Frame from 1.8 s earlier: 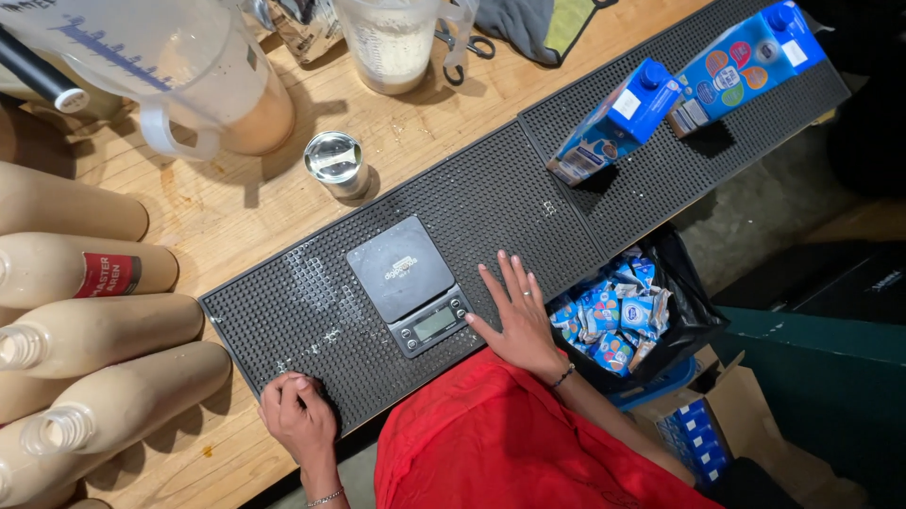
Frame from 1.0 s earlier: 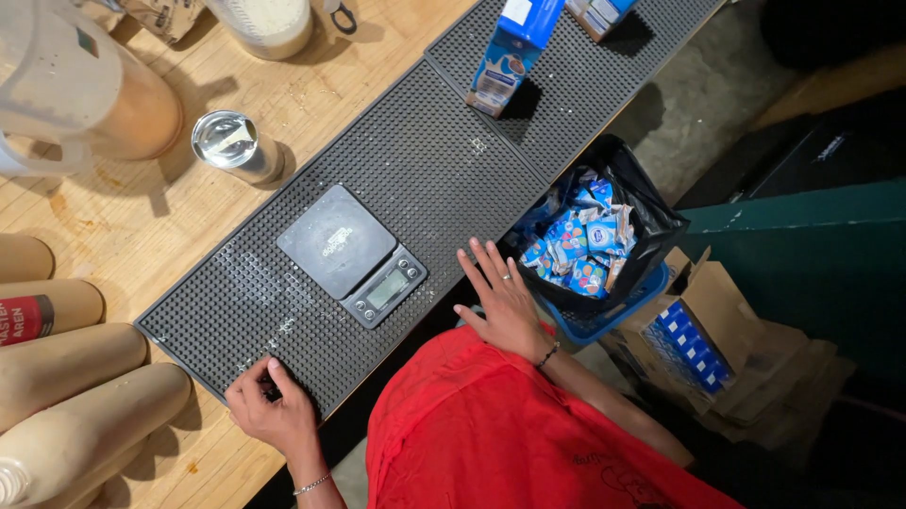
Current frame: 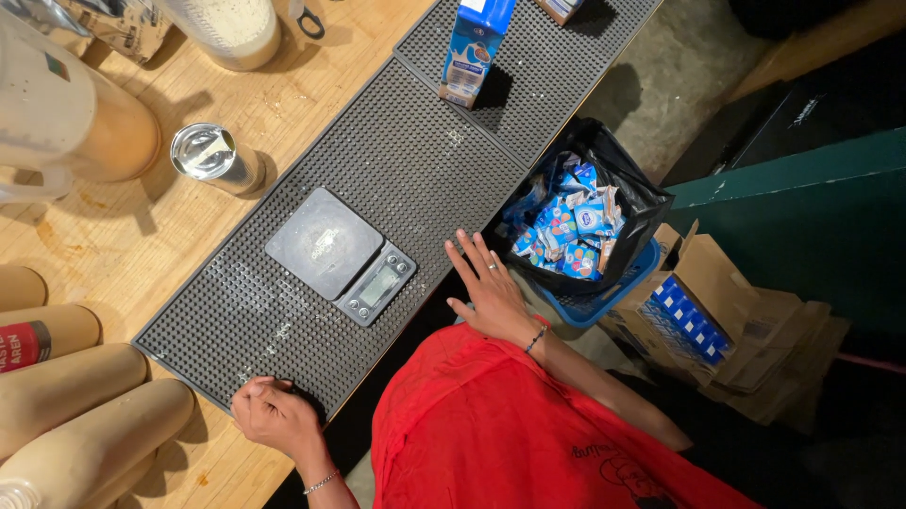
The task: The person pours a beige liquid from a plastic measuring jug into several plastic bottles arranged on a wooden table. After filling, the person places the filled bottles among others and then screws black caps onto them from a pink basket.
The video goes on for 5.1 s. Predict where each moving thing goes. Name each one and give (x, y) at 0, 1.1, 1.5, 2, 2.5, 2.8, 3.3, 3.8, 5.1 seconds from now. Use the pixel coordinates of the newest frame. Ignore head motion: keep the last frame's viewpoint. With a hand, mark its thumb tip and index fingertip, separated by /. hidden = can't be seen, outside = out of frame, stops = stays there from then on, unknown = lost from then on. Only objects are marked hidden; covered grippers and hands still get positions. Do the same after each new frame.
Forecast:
left hand: (249, 387)/(286, 385) (259, 377)/(277, 381) (259, 375)/(276, 377) (265, 373)/(277, 375) (262, 376)/(274, 379) (261, 375)/(272, 377) (258, 373)/(275, 378) (268, 363)/(267, 363) (265, 362)/(262, 359)

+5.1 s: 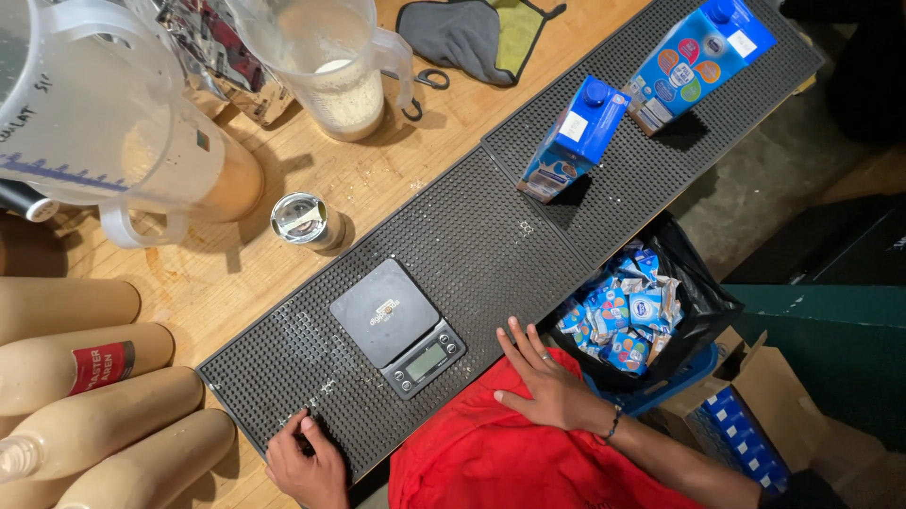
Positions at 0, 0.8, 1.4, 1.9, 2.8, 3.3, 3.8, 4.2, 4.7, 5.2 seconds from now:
left hand: (304, 419)/(302, 413) (303, 417)/(304, 414) (307, 415)/(306, 420) (308, 416)/(307, 424) (311, 416)/(311, 426) (274, 488)/(297, 481) outside outside outside outside
right hand: (498, 396)/(502, 331) (494, 394)/(500, 331) (490, 396)/(500, 330) (492, 394)/(499, 330) (490, 387)/(491, 330) (384, 442)/(370, 396) (336, 430)/(331, 432) (345, 401)/(342, 402) (362, 412)/(360, 409) outside

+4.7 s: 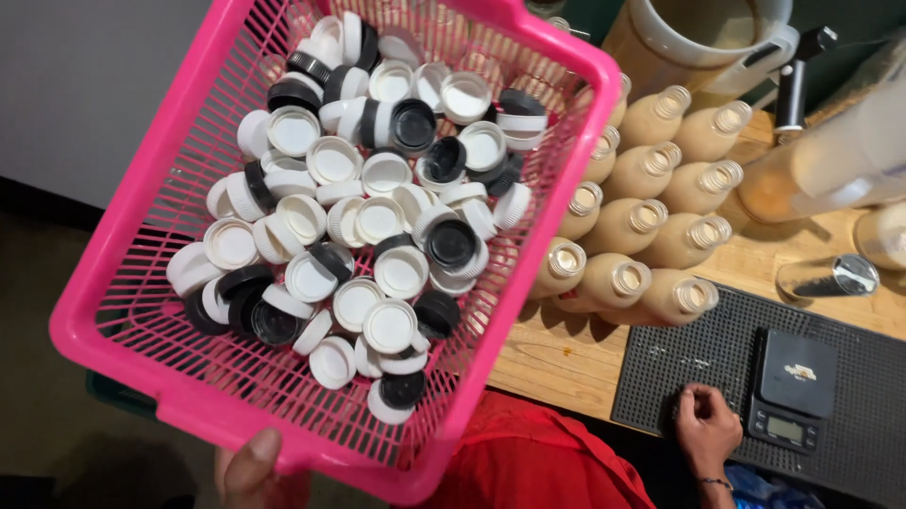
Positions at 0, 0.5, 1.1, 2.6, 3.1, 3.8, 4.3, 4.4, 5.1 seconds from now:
pink plastic basket of caps: (344, 233) (739, 408) (806, 382) (827, 383) stops
black bottle cap: hidden hidden hidden (712, 281) (675, 283) stops
left hand: (268, 437)/(244, 372) outside/(642, 366) (763, 369)/(733, 328) (683, 309)/(659, 254) (662, 320)/(665, 252) (654, 326)/(647, 283) (659, 326)/(643, 269) (653, 324)/(646, 265) (648, 319)/(651, 260)
right hand: (696, 393)/(693, 389) outside (877, 477)/(880, 468) (705, 283)/(714, 266) (677, 296)/(675, 260) (649, 296)/(665, 269) (658, 265)/(693, 301) (655, 287)/(691, 277) (669, 289)/(688, 278)

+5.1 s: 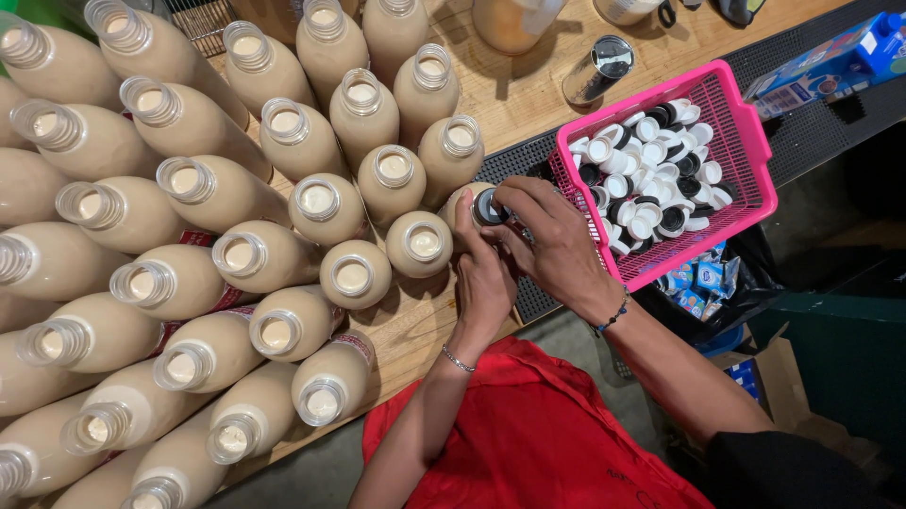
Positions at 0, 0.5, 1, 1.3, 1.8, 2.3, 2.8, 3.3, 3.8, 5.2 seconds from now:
left hand: (499, 243)/(462, 189) (496, 242)/(460, 185) (499, 243)/(462, 187) (498, 242)/(463, 184) (498, 246)/(461, 191) (497, 242)/(459, 187) (497, 245)/(460, 191) (514, 234)/(469, 191) (514, 227)/(465, 193) (443, 269)/(401, 226)
right hand: (488, 222)/(494, 203) (488, 223)/(497, 202) (486, 223)/(493, 196) (489, 225)/(504, 204) (486, 221)/(495, 212) (488, 222)/(492, 213) (494, 223)/(496, 213) (533, 230)/(535, 235) (747, 319)/(795, 297) (437, 266)/(394, 234)

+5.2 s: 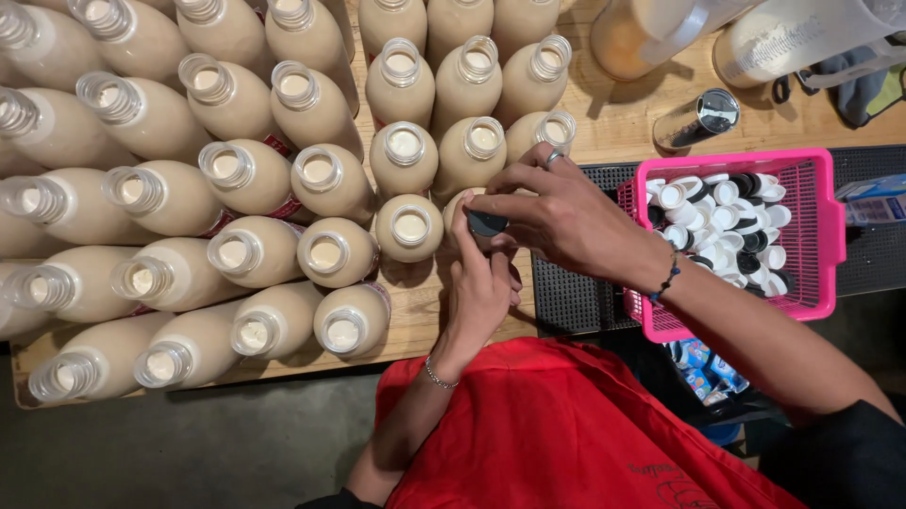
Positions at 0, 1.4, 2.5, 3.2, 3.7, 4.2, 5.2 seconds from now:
black bottle cap: (486, 219) (482, 216) (503, 217) stops
left hand: (496, 249)/(470, 196) (506, 255)/(475, 218) (521, 277)/(461, 233) (431, 250)/(373, 218) (436, 260)/(404, 233) (447, 260)/(417, 228) (440, 240)/(392, 211)
right hand: (495, 242)/(468, 197) (464, 212)/(507, 215) (646, 225)/(660, 210) (421, 246)/(401, 200) (431, 247)/(408, 241) (402, 240)/(416, 211) (510, 251)/(530, 251)

